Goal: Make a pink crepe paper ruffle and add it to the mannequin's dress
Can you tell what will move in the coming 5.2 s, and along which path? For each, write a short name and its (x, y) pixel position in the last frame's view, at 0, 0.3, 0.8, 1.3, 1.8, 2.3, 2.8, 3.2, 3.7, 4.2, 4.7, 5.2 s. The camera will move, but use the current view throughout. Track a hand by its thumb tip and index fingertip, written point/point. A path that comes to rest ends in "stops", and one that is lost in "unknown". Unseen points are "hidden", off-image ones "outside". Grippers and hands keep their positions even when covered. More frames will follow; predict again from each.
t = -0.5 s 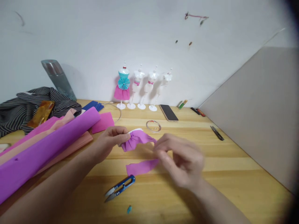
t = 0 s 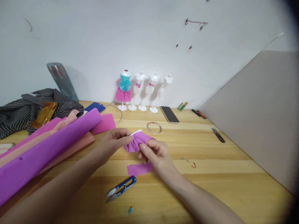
white double-sided tape roll: (134, 134) (134, 135) (133, 133) (135, 135) (134, 134) (131, 130) (132, 136) stops
pink crepe paper strip: (141, 141) (141, 141) (141, 140) (143, 141) (143, 141) (140, 137) (145, 149) (145, 151) (146, 153) (147, 150) stops
left hand: (136, 139)/(130, 146) (136, 139)/(130, 146) (135, 137)/(128, 145) (138, 139)/(130, 147) (137, 139)/(129, 147) (134, 135)/(128, 143) (133, 145)/(128, 151) (129, 149)/(124, 156) (131, 147)/(126, 155) (132, 146)/(128, 154) stops
right hand: (139, 144)/(143, 158) (138, 146)/(141, 160) (135, 148)/(141, 156) (129, 151)/(138, 156) (134, 151)/(139, 158) (136, 146)/(145, 154) (155, 135)/(156, 144) (147, 150)/(152, 153) (141, 153)/(142, 159) (140, 148)/(142, 153) (140, 151)/(138, 155) (140, 149)/(141, 154)

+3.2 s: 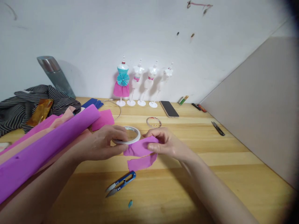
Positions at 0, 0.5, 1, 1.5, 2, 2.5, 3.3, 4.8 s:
left hand: (127, 146)/(122, 153) (130, 143)/(124, 151) (130, 143)/(126, 151) stops
right hand: (145, 146)/(151, 149) (140, 149)/(140, 155) (138, 145)/(141, 149) (138, 147)/(137, 152) (139, 145)/(140, 150) (138, 145)/(140, 149) (140, 145)/(142, 144) (142, 140)/(143, 146)

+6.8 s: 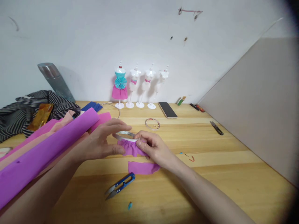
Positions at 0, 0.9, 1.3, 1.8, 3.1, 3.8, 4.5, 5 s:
white double-sided tape roll: (126, 136) (134, 124) (133, 125) (129, 135) (123, 132) (127, 136) stops
pink crepe paper strip: (136, 150) (142, 140) (142, 139) (137, 147) (139, 150) (142, 150) (145, 149) (145, 146)
left hand: (127, 148)/(130, 132) (135, 142)/(131, 148) (138, 153)/(130, 159) (135, 149)/(137, 144) (127, 141)/(121, 150) (129, 144)/(124, 154) stops
right hand: (135, 142)/(137, 145) (142, 131)/(142, 136) (141, 132)/(142, 137) (138, 143)/(138, 148) (137, 152)/(130, 134) (137, 149)/(137, 156) (136, 148)/(134, 154) (137, 146)/(138, 151)

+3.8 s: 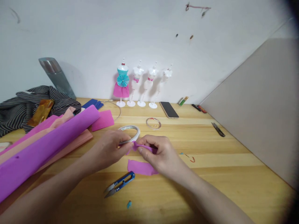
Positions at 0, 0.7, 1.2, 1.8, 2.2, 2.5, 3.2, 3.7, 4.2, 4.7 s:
right hand: (138, 147)/(138, 155) (137, 147)/(135, 153) (139, 144)/(139, 150) (141, 149)/(140, 151) (137, 147)/(136, 153) (137, 148)/(139, 153) (138, 145)/(139, 152) (138, 144)/(145, 152) (137, 145)/(145, 151) (138, 145)/(136, 140)

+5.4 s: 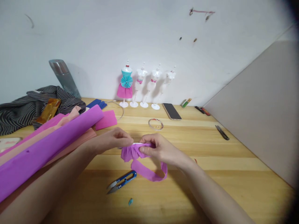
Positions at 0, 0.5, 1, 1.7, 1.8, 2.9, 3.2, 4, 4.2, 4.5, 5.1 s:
white double-sided tape roll: (133, 143) (128, 134) (129, 134) (129, 133) (129, 133) (130, 135) (130, 134) (131, 135) (131, 135) (130, 134) (132, 137)
pink crepe paper strip: (140, 151) (143, 145) (145, 145) (146, 145) (145, 147) (145, 147) (146, 146) (146, 146) (146, 146) (146, 146) (143, 146)
left hand: (134, 144)/(128, 154) (128, 142)/(124, 149) (127, 142)/(123, 148) (127, 140)/(122, 146) (127, 141)/(122, 147) (131, 143)/(125, 150) stops
right hand: (138, 151)/(144, 154) (140, 143)/(138, 136) (140, 143)/(140, 150) (141, 143)/(140, 149) (142, 143)/(140, 148) (140, 145)/(139, 151) (139, 146)/(137, 150) (138, 143)/(142, 149) (138, 144)/(142, 149) (138, 143)/(143, 150) (136, 146)/(136, 147)

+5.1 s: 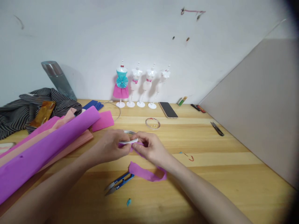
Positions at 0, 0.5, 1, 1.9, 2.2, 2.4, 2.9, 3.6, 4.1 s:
white double-sided tape roll: (128, 137) (127, 133) (133, 124) (131, 129) (129, 135) (129, 136) (128, 138) (127, 134) (121, 131)
left hand: (126, 143)/(123, 151) (116, 117)/(120, 126) (132, 131)/(136, 132) (123, 125)/(119, 125) (133, 142)/(133, 146) (130, 136)/(122, 152) (128, 145)/(123, 156) (128, 145)/(126, 150) (126, 141)/(123, 147)
right hand: (132, 146)/(132, 147) (132, 140)/(134, 140) (138, 131)/(139, 133) (135, 136)/(136, 138) (135, 143)/(132, 144) (134, 144)/(132, 146) (132, 146)/(127, 144) (135, 148)/(128, 127) (134, 149)/(129, 127)

